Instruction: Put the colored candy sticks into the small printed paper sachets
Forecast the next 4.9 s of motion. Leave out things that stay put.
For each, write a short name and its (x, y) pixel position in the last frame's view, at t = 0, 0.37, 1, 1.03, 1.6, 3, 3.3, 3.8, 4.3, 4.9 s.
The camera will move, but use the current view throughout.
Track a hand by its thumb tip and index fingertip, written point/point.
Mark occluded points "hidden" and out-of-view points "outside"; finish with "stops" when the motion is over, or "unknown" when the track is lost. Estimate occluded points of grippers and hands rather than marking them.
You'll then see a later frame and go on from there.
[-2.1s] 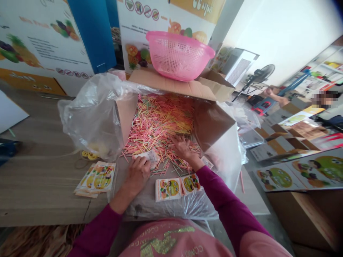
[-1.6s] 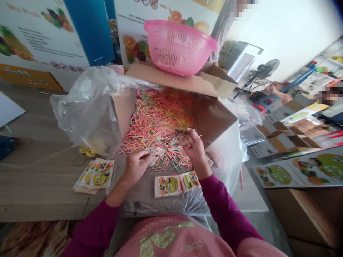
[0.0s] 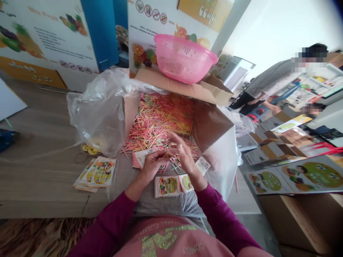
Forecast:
small printed paper sachet: (163, 161) (116, 172) (103, 174) stops
small printed paper sachet: (143, 157) (143, 157) (143, 157) (143, 157) (143, 157) (151, 155) (152, 157) (149, 157) (151, 156) (164, 156)
bunch of colored candy sticks: hidden hidden hidden hidden hidden (185, 143) (184, 148) (189, 145) (181, 148) (175, 150)
left hand: (171, 158)/(169, 156) (117, 172)/(116, 178) (152, 162)/(154, 161) (152, 162)/(153, 162) (151, 160)/(152, 161) (148, 160)/(148, 164) (147, 160)/(147, 164) (147, 162)/(148, 160) (148, 157)/(147, 156) (169, 158)/(166, 156)
right hand: (176, 147)/(168, 134) (179, 156)/(176, 152) (183, 149)/(178, 147) (183, 150)/(178, 147) (186, 147)/(182, 146) (177, 143)/(179, 148) (183, 151)/(178, 147) (183, 143)/(186, 143) (186, 133)/(176, 138) (182, 134)/(169, 136)

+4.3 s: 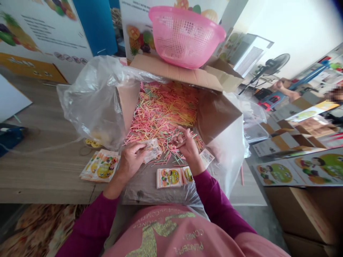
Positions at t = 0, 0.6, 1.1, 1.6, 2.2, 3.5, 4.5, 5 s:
small printed paper sachet: (151, 148) (163, 149) (163, 149) (163, 151) (164, 151) (166, 153) (164, 159) (156, 168)
bunch of colored candy sticks: (183, 140) (175, 142) (174, 145) (174, 146) (172, 148) hidden hidden hidden
left hand: (149, 150)/(148, 148) (170, 150)/(167, 149) (170, 152)/(166, 149) (170, 153)/(166, 150) (169, 153)/(166, 150) (172, 152)/(171, 150) (164, 154)/(165, 156) (155, 163)/(156, 164)
right hand: (187, 124)/(178, 130) (182, 126)/(169, 128) (192, 127)/(180, 128) (192, 131)/(181, 132) (188, 133)/(178, 136) unknown

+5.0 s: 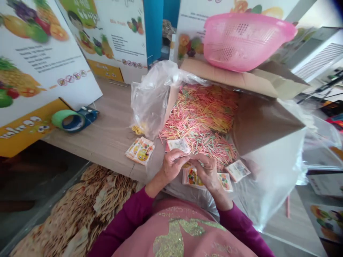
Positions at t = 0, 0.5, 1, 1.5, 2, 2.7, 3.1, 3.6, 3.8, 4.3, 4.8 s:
small printed paper sachet: (189, 161) (148, 151) (142, 150) stops
small printed paper sachet: (178, 146) (178, 146) (178, 146) (178, 146) (178, 146) (181, 142) (182, 144) (181, 143) (185, 144) (188, 142) (188, 155)
bunch of colored candy sticks: hidden hidden hidden hidden hidden (233, 143) (230, 148) (214, 144) (207, 141) (194, 141) hidden
left hand: (189, 157)/(188, 159) (144, 142)/(145, 141) (184, 150)/(183, 149) (186, 150)/(182, 154) (182, 151)/(183, 153) (183, 147)/(181, 151) (181, 143)/(180, 148) (180, 147)/(181, 148) (184, 143)/(182, 145) (192, 148)/(189, 146) (184, 151)/(185, 152)
right hand: (191, 159)/(188, 160) (201, 158)/(196, 159) (218, 156)/(217, 152) (221, 144)/(217, 141) (219, 142)/(214, 138) (225, 138)/(213, 137) (223, 142)/(213, 139) (227, 134)/(206, 133) (222, 130)/(194, 127) (198, 136)/(188, 131) (197, 151)/(188, 141)

